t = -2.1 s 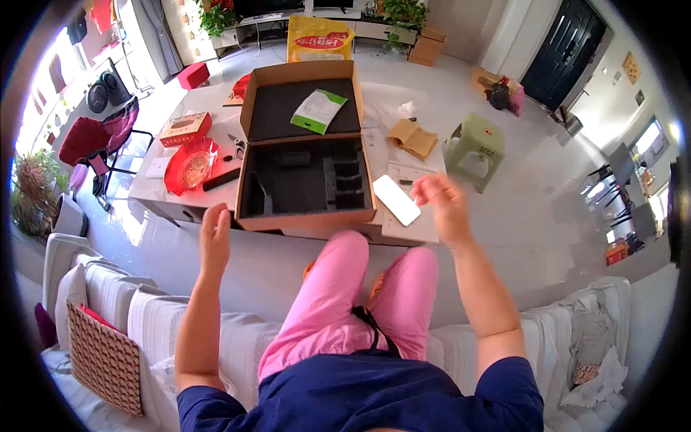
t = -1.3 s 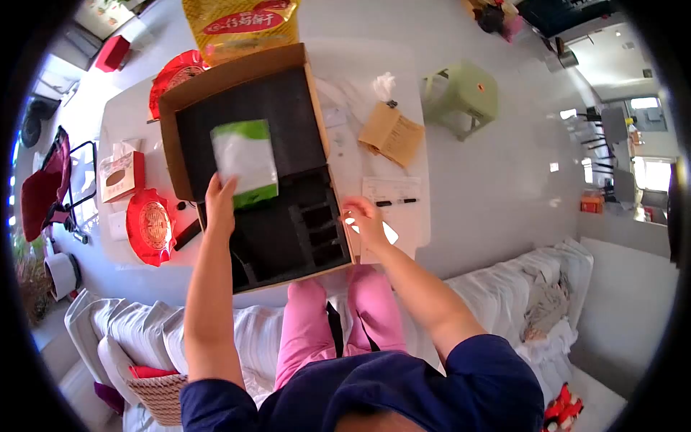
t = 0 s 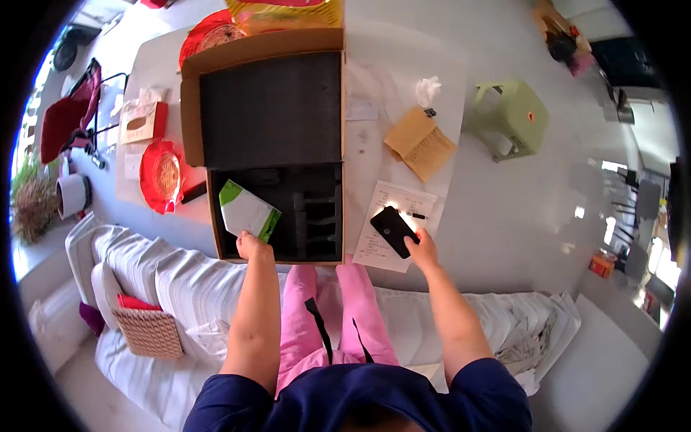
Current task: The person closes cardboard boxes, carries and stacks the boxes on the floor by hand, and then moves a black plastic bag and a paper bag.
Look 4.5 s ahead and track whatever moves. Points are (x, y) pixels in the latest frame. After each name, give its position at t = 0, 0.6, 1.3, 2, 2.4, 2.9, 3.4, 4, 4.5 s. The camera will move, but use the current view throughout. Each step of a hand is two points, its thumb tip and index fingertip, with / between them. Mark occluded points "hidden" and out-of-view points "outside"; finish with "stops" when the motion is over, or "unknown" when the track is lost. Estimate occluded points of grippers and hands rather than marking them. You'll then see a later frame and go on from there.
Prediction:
cardboard box with black foam lining: (274, 162) (274, 162) (277, 168) (288, 231) (281, 231) (287, 236) (289, 238) (291, 238) (290, 229)
green and white packet: (249, 212) (256, 207) (230, 208) hidden hidden hidden hidden hidden hidden
left hand: (246, 230)/(244, 230) (270, 220)/(276, 226) (161, 195)/(163, 192) (188, 245)/(199, 241) (187, 181)/(211, 196) (203, 191)/(220, 199) (190, 245)/(212, 248) (216, 249)/(225, 256) (222, 243)/(230, 246)
right hand: (405, 238)/(415, 233) (347, 144)/(361, 131) (343, 126)/(349, 126) (344, 255)/(346, 237) (360, 196)/(341, 204) (338, 204)/(343, 211) (343, 210)/(339, 226) (338, 268)/(348, 273) (340, 251)/(350, 251)

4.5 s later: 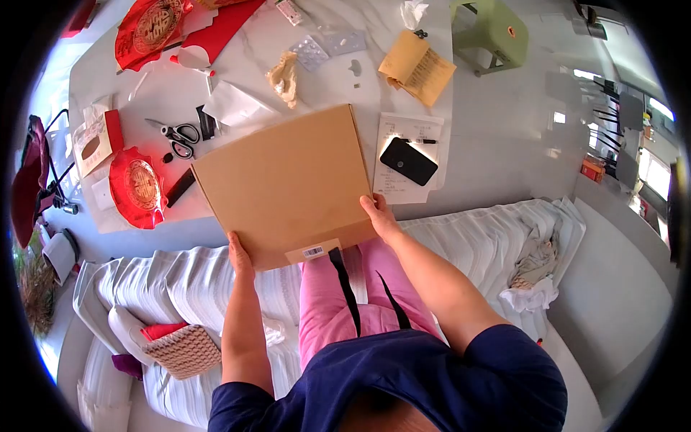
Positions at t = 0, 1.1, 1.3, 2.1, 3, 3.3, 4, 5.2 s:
cardboard box with black foam lining: (289, 189) (266, 160) (251, 145) (273, 139) (285, 164) (293, 167) (281, 165) (283, 168)
left hand: (229, 233)/(236, 231) (187, 270)/(205, 263) (139, 241)/(172, 245) (127, 235)/(147, 227) (152, 212)/(170, 216) (157, 227)/(135, 220) (151, 212)/(152, 191) (159, 218)/(148, 188)
right hand: (363, 198)/(368, 194) (424, 196)/(398, 165) (377, 133)/(388, 86) (358, 92)/(371, 75) (221, 179)/(227, 162) (251, 203)/(236, 183) (392, 112)/(384, 85) (397, 129)/(382, 101)

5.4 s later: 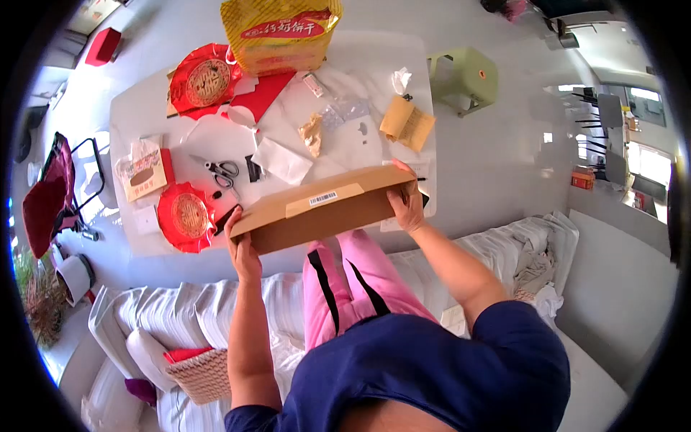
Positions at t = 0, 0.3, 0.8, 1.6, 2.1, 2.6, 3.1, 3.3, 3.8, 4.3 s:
cardboard box with black foam lining: (322, 210) (326, 207) (336, 206) (332, 215) (328, 234) (317, 232) (300, 209) (304, 211) (302, 220) (313, 209)
tan paper booklet: (407, 122) (407, 122) (407, 122) (407, 122) (407, 122) (409, 118) (416, 122) (425, 131) (404, 191) (406, 171)
left hand: (246, 233)/(239, 213) (249, 236)/(241, 216) (257, 248)/(244, 218) (250, 229)/(253, 215) (276, 281)/(281, 276) (283, 302)/(284, 289) (275, 292)/(278, 281) (275, 295)/(280, 283) (269, 299)/(275, 288) (279, 285)/(280, 272)
right hand: (392, 192)/(398, 163) (394, 185)/(398, 164) (405, 200)/(398, 182) (398, 184)/(387, 182) (388, 206)/(392, 195) (394, 120)/(407, 123) (398, 128)/(405, 133) (423, 149)/(429, 147) (418, 196)/(414, 194) (380, 201)/(377, 189)

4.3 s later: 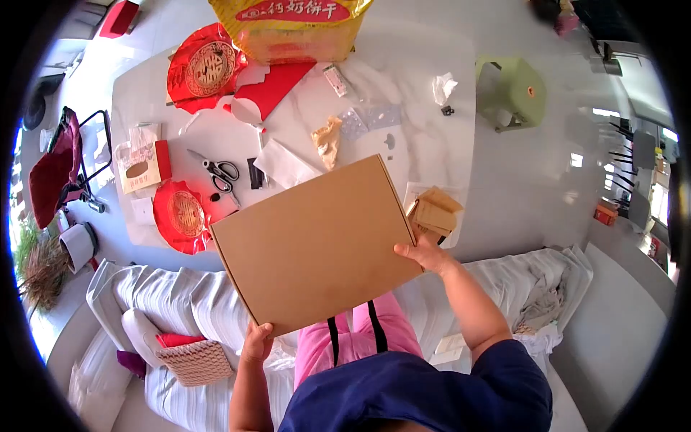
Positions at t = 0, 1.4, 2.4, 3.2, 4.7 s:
cardboard box with black foam lining: (315, 244) (468, 286) (633, 169) (635, 60) hidden
left hand: (267, 326)/(272, 304) (344, 323)/(341, 300) (630, 190)/(617, 184) (635, 61)/(627, 60) unknown
right hand: (397, 249)/(395, 226) (510, 334)/(512, 301) (628, 220)/(618, 213) (646, 91)/(637, 84) unknown

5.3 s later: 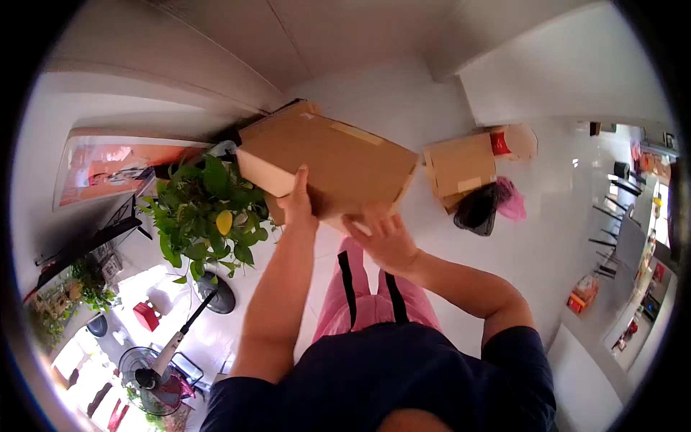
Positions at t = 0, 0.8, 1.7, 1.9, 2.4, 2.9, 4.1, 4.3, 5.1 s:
cardboard box with black foam lining: (329, 167) (313, 171) (314, 199) (307, 175) (293, 165) (293, 164) (429, 145) stops
left hand: (302, 173)/(289, 185) (268, 186)/(281, 188) (255, 238)/(264, 224) (269, 225)/(272, 215) (272, 204)/(268, 205) (269, 197)/(258, 201) (420, 225)/(406, 217) (417, 224)/(412, 207) (453, 149)/(446, 134)
right hand: (364, 242)/(349, 220) (358, 181)/(360, 175) (374, 168)/(353, 161) (355, 156)/(343, 133) (330, 189)/(341, 168) (330, 186)/(336, 162) (469, 225)/(463, 225) (464, 216)/(459, 217) (457, 206)/(456, 205)

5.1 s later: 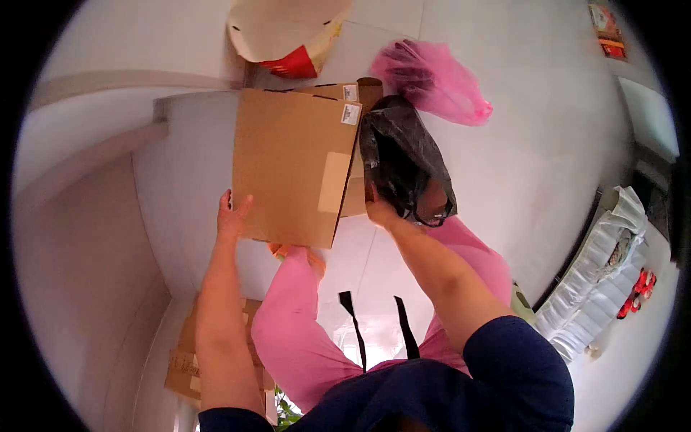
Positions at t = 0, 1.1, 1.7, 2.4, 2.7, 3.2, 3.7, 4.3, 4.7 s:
pair of stacked cardboard boxes: (297, 165) (303, 165) (302, 164) (323, 215) (304, 284) (206, 423) outside outside (235, 424)
left hand: (250, 197)/(228, 190) (243, 176)/(254, 173) (256, 176)/(259, 176) (266, 249)/(279, 239) (256, 336)/(264, 310) outside/(206, 401) outside outside outside
right hand: (370, 200)/(373, 188) (360, 179)/(360, 181) (362, 152)/(351, 163) (374, 223)/(359, 226) (374, 300)/(357, 281) outside outside outside (224, 410)/(229, 405)

